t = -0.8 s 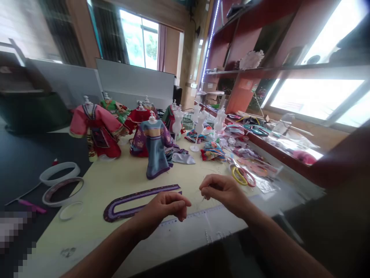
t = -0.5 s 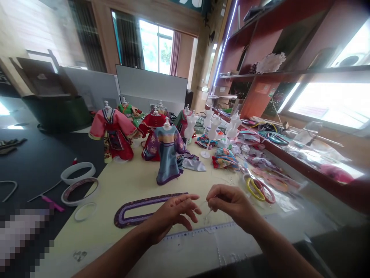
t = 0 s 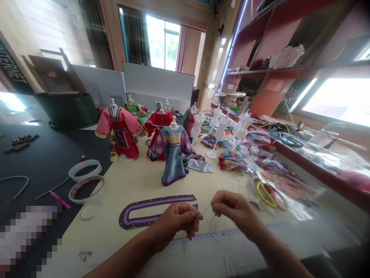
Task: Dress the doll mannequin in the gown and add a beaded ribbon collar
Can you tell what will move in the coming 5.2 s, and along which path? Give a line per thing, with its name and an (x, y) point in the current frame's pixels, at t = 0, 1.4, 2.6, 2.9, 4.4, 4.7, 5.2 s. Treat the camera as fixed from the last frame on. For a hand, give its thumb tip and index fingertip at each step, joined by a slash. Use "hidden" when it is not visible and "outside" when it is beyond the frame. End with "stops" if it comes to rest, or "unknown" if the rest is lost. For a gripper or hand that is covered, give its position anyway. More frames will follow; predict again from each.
white pearl bead strand: (227, 264) hidden hidden (162, 209) (118, 263) (94, 263) (80, 239)
thin white tape strip: (208, 209) (200, 208) hidden hidden (168, 238) (163, 223) (131, 206)
left hand: (201, 210)/(202, 222) (190, 202)/(189, 207) unknown
right hand: (213, 206)/(214, 209) (203, 203)/(197, 188) (161, 230)/(145, 224) (159, 243)/(149, 233) (175, 231)/(177, 240) (175, 221)/(177, 228) (140, 201)/(143, 208)

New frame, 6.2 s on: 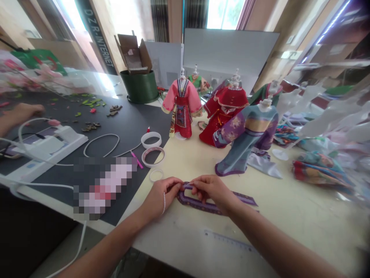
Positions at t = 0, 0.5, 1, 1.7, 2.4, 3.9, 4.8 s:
white pearl bead strand: (164, 202) (164, 202) (164, 203) (164, 203) (164, 203) (167, 206) (169, 210)
left hand: (181, 185)/(185, 188) (182, 185)/(185, 188) (182, 184)/(186, 187) (181, 185)/(186, 187) (182, 185)/(185, 187) (182, 188)/(189, 185) (183, 191)/(191, 183)

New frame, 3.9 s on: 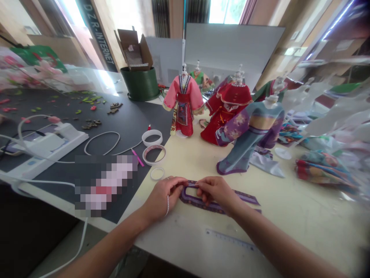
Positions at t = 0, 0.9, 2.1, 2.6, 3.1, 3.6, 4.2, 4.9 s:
white pearl bead strand: (168, 205) (170, 208) (172, 210) (172, 211) (172, 213) (172, 216) (175, 220) (175, 218)
left hand: (184, 187)/(190, 183) (184, 190)/(193, 181) (184, 191)/(193, 181) (184, 193)/(192, 185) (186, 194)/(193, 188) (186, 196)/(195, 185) (189, 200)/(195, 186) (189, 199)/(195, 187)
right hand: (198, 184)/(198, 190) (198, 184)/(198, 192) (199, 185)/(200, 193) (199, 184)/(198, 191) (199, 184)/(199, 191) (199, 185)/(200, 192) (199, 185)/(200, 193) (207, 185)/(205, 190)

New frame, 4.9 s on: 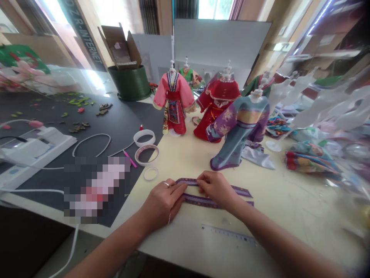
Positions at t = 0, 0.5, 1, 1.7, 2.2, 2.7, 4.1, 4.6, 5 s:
white pearl bead strand: (169, 217) (170, 217) (169, 216) (169, 216) (169, 216) (170, 217) (181, 219) (181, 215) (187, 197)
thin white tape strip: (192, 182) (193, 183) (192, 183) (193, 183) (193, 182) (195, 183) (203, 184) (205, 183) (205, 179)
left hand: (182, 197)/(188, 185) (182, 197)/(189, 185) (182, 196)/(189, 185) (182, 196)/(189, 186) (182, 195)/(189, 186) (184, 198)/(192, 185) (196, 201)/(203, 190) (196, 199)/(207, 184) (200, 184)/(207, 181)
right hand: (201, 182)/(199, 186) (203, 183)/(201, 185) (203, 182)/(201, 183) (203, 182)/(201, 181) (203, 181)/(201, 179) (203, 182)/(200, 176) (210, 185)/(204, 182) (208, 184)/(205, 181) (211, 186)/(204, 179)

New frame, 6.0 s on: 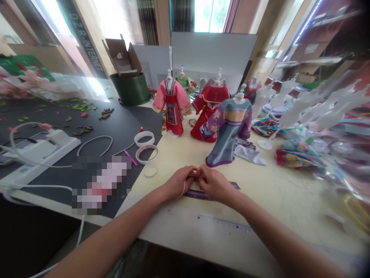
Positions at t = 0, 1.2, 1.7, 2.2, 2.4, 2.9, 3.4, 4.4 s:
left hand: (193, 178)/(203, 174) (191, 177)/(199, 172) (192, 179)/(200, 174) (195, 178)/(200, 170) (195, 178)/(200, 170) (197, 178)/(200, 170) (196, 178)/(200, 173) (195, 179)/(198, 181)

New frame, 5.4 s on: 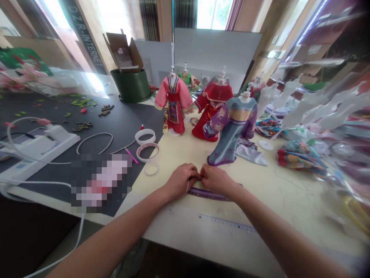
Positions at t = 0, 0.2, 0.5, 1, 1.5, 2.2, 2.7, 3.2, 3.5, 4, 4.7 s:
white pearl bead strand: (187, 186) (187, 186) (187, 186) (187, 186) (185, 188) (182, 171) (187, 176) stops
left hand: (198, 179)/(201, 181) (198, 178)/(202, 181) (198, 178)/(202, 181) (199, 178)/(202, 181) (198, 178)/(202, 180) (206, 172)/(208, 175) (203, 173)/(209, 176) (204, 173)/(210, 171) stops
right hand: (206, 178)/(203, 176) (206, 178)/(203, 177) (212, 179)/(208, 177) (215, 187)/(205, 182) (217, 186)/(209, 186) (218, 187)/(208, 184) (216, 187)/(206, 181) (216, 188)/(205, 183) (215, 187)/(205, 182) (215, 187)/(204, 179) (214, 188)/(207, 187)

